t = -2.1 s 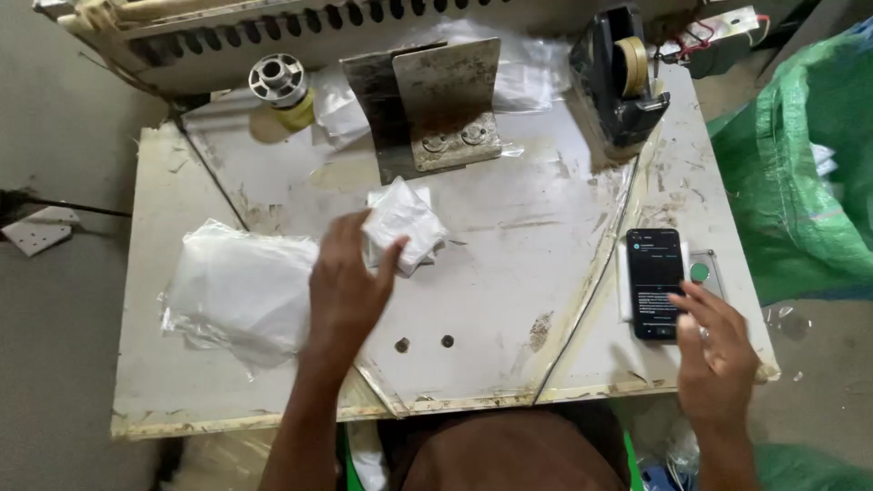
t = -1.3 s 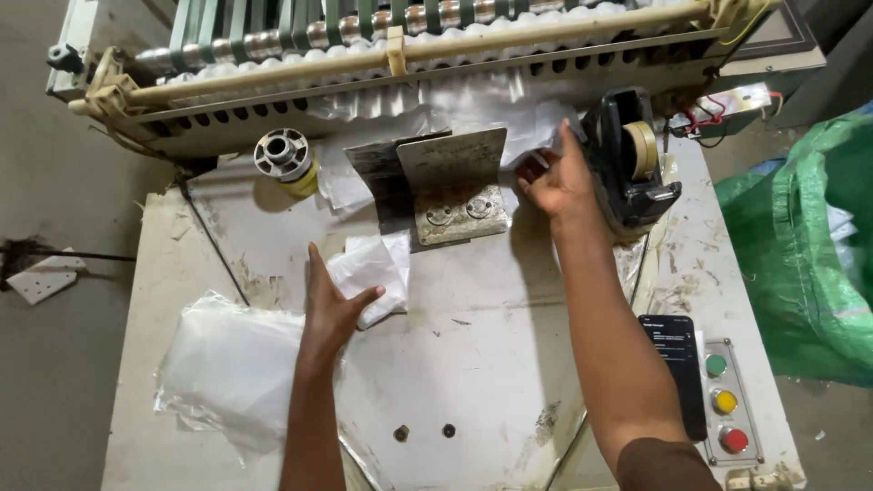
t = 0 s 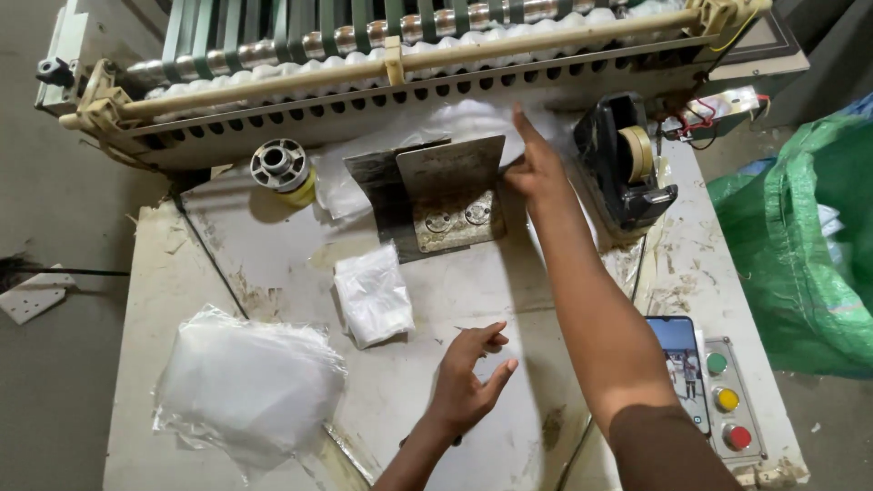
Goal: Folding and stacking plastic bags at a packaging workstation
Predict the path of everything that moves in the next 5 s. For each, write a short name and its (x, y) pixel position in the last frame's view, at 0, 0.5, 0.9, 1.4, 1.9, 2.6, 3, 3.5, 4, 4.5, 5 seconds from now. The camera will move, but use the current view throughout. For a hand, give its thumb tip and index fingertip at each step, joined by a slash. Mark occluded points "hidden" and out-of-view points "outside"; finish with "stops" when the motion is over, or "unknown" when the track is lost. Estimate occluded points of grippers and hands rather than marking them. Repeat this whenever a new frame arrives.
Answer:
bundle of clear plastic bags: (471, 127) (550, 164) (614, 352) (456, 429) (395, 447) (383, 465) (400, 445) (390, 439) (449, 452) outside outside
bundle of clear plastic bags: hidden hidden hidden hidden (517, 421) (535, 383) stops
left hand: (511, 362)/(503, 326) (509, 335)/(498, 305) (575, 336)/(585, 330) (427, 467)/(383, 461) (422, 439)/(395, 458) (364, 490)/(361, 483) (399, 432)/(404, 421) (406, 447)/(412, 453) (455, 445)/(429, 410) outside outside
right hand: (513, 108)/(500, 119) (558, 179)/(561, 173) (672, 434)/(649, 372) (491, 420)/(420, 369) (493, 379)/(511, 391) (548, 223)/(558, 196) (450, 322)/(432, 320) (496, 218)/(490, 209) (470, 424)/(476, 377) outside outside

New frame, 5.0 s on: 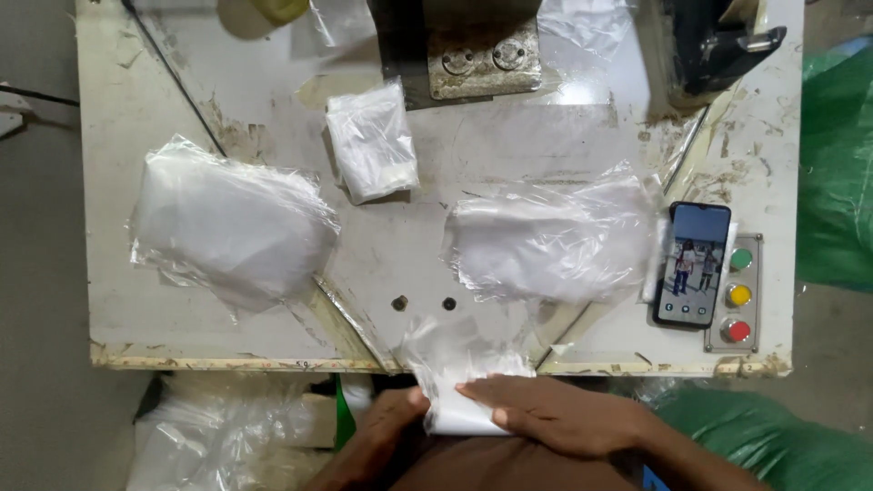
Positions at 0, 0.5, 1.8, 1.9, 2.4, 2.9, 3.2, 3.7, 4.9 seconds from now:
bundle of clear plastic bags: (467, 389) (470, 338) (421, 350) (462, 326) (506, 362) (535, 304) (473, 300) (433, 280) (432, 270)
left hand: (426, 391)/(439, 416) (447, 338)/(437, 312) (425, 344)/(427, 318) (425, 329)/(432, 315) (411, 324)/(413, 308) (412, 352)/(435, 321) (478, 382)/(493, 353) (498, 354)/(511, 339) (419, 298)/(396, 252)
right hand: (496, 415)/(460, 387) (485, 343)/(484, 310) (434, 345)/(407, 341) (469, 326)/(456, 313) (524, 354)/(505, 326) (536, 329)/(522, 315) (512, 327)/(504, 302) (480, 319)/(478, 318) (450, 304)/(450, 250)

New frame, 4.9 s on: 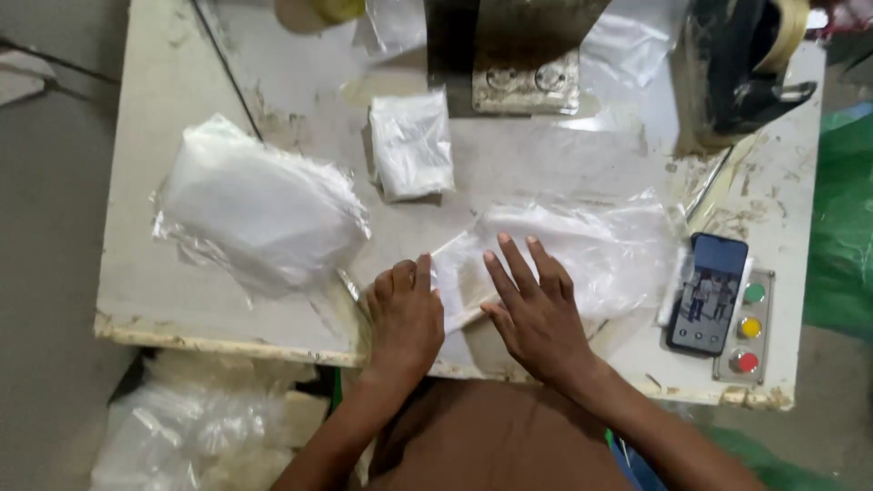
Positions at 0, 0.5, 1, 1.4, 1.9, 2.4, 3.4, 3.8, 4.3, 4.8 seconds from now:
bundle of clear plastic bags: (461, 280) (473, 355) (470, 359) (445, 262) (451, 266) (454, 265) (478, 265) (425, 217) stops
bundle of clear plastic bags: (587, 256) (587, 256) (587, 256) (587, 256) (587, 256) (587, 256) (587, 256) (563, 273) (637, 243) (567, 265)
left hand: (444, 306)/(427, 259) (463, 330)/(457, 315) (468, 332)/(462, 324) (435, 299)/(462, 269) (455, 307)/(470, 287) (463, 305)/(476, 289) (457, 279)/(469, 275) (515, 301)/(513, 280) (498, 284)/(528, 268) (488, 221)/(494, 234)
right hand: (479, 314)/(484, 261) (475, 319)/(471, 311) (482, 328)/(478, 323) (682, 188)/(774, 106) (775, 23)/(757, 56) (763, 98)/(744, 121) (509, 282)/(547, 244) (569, 274)/(578, 243) (645, 258)/(648, 237) (584, 276)/(593, 261)

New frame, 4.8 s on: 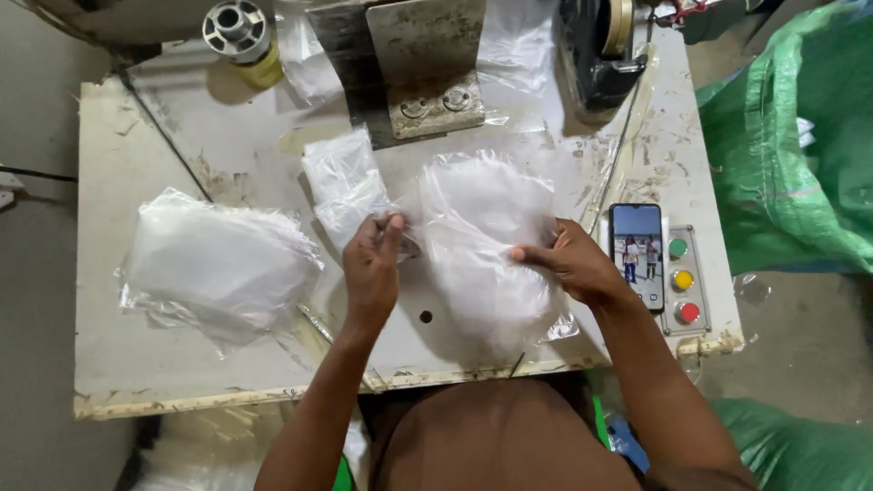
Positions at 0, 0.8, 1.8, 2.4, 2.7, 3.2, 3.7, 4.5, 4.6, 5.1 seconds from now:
bundle of clear plastic bags: (488, 245) (493, 234) (494, 251) (467, 392) (442, 375) (413, 338) (442, 296) (456, 277) (489, 246) (448, 221)
left hand: (404, 218)/(413, 229) (513, 231)/(488, 239) (466, 239)/(444, 236) (439, 412)/(447, 396) (416, 404)/(424, 390) (412, 333)/(395, 322) (341, 297)/(326, 262) (402, 310)/(417, 305) (414, 291)/(423, 268) (484, 279)/(493, 263)
right hand: (510, 253)/(517, 239) (519, 233)/(523, 223) (490, 259)/(495, 247) (503, 406)/(499, 408) (481, 389)/(448, 354) (450, 346)/(443, 336) (458, 315)/(451, 287) (483, 300)/(474, 269) (509, 290)/(506, 261) (488, 256)/(478, 254)

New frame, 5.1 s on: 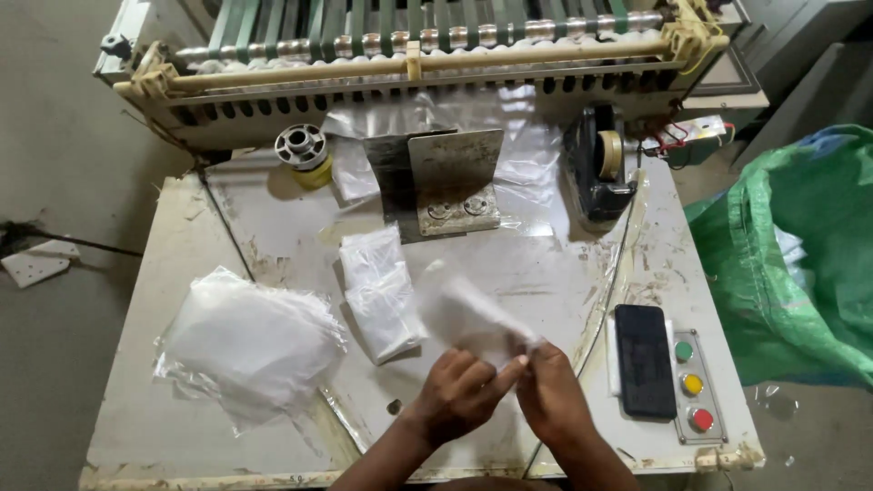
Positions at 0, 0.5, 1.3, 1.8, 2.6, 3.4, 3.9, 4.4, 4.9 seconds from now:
stack of folded plastic bag packets: (372, 259) (372, 259) (372, 259) (372, 259) (372, 259) (372, 259) (372, 259) (412, 265) outside
bundle of clear plastic bags: (475, 311) (487, 363) (494, 349) (502, 421) (499, 301) (534, 317) (390, 300) hidden hidden
left hand: (503, 364)/(512, 349) (497, 380)/(484, 331) (481, 371)/(470, 328) (500, 404)/(490, 390) (472, 325)/(507, 301) (550, 351)/(553, 340) (354, 269)/(323, 262) (428, 292)/(415, 279) (509, 307)/(498, 261)
right hand: (505, 342)/(496, 340) (498, 348)/(497, 364) (513, 362)/(518, 324) (513, 391)/(502, 386) (643, 144)/(638, 175) (561, 350)/(565, 337) (395, 303)/(422, 278) (426, 304)/(459, 246) outside

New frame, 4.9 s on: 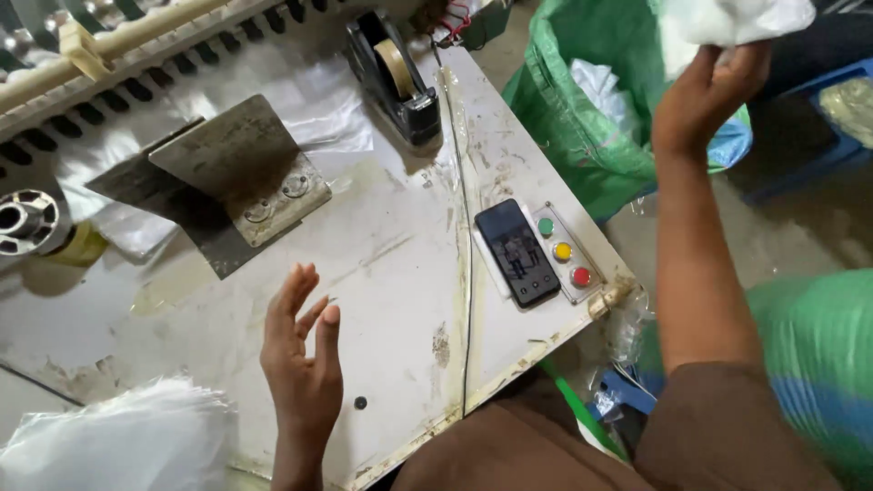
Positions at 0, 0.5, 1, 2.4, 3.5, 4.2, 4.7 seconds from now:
bundle of clear plastic bags: (307, 116) (307, 116) (281, 100) (370, 340) (156, 428) (292, 372) (406, 483)
bundle of clear plastic bags: hidden hidden hidden hidden (406, 292) (358, 277) (358, 277)
left hand: (333, 311)/(299, 268) (316, 303)/(290, 285) (318, 307)/(295, 288) (380, 363)/(383, 372) (180, 435)/(174, 431) (291, 350)/(294, 355) outside/(400, 484)
right hand: (686, 51)/(708, 17) (369, 181)/(374, 148) (314, 111)/(318, 112) (473, 328)/(453, 290) (387, 265)/(395, 267) (314, 347)/(339, 326) (436, 481)/(411, 475)

